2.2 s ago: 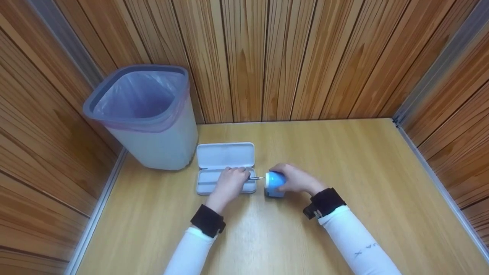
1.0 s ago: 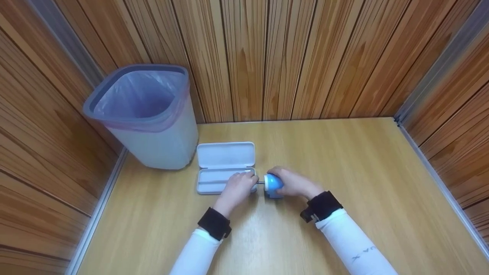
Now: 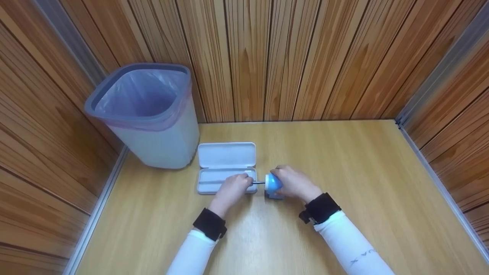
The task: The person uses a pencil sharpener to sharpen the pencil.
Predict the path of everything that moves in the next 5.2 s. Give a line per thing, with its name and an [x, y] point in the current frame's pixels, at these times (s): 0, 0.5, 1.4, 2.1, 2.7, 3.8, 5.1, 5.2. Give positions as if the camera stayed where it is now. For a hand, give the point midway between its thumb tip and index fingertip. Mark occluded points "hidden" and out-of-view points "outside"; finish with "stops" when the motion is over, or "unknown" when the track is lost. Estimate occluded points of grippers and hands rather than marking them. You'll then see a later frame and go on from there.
left hand: [253, 184] [255, 182] [256, 182] [260, 183] [262, 183] [260, 184] [284, 182] [284, 182]
right hand: [275, 184] [275, 185] [273, 185] [272, 185] [272, 185] [269, 184] [295, 194] [294, 195]

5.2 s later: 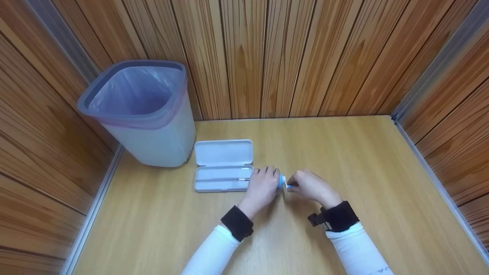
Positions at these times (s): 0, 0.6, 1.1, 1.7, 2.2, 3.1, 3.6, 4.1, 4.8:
right hand: [292, 191] [292, 190] [293, 185] [293, 179] [292, 172] [290, 169] [290, 169] [289, 174] [293, 185]

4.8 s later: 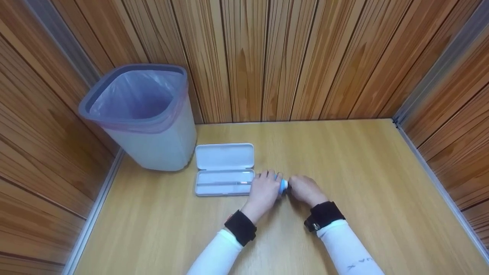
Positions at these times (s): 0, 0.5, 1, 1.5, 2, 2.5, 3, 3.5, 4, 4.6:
right hand: [294, 189] [292, 194] [292, 200] [292, 203] [294, 201] [295, 199] [294, 195] [295, 190] [295, 185] [293, 177]

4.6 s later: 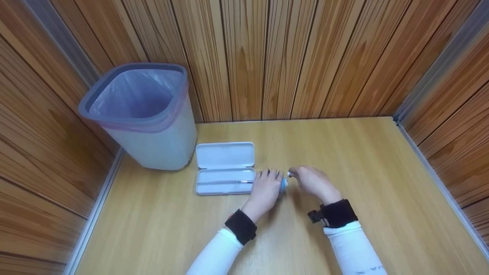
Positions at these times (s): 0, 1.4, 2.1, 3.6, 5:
right hand: [294, 176] [293, 171] [295, 184] [292, 195] [294, 192]

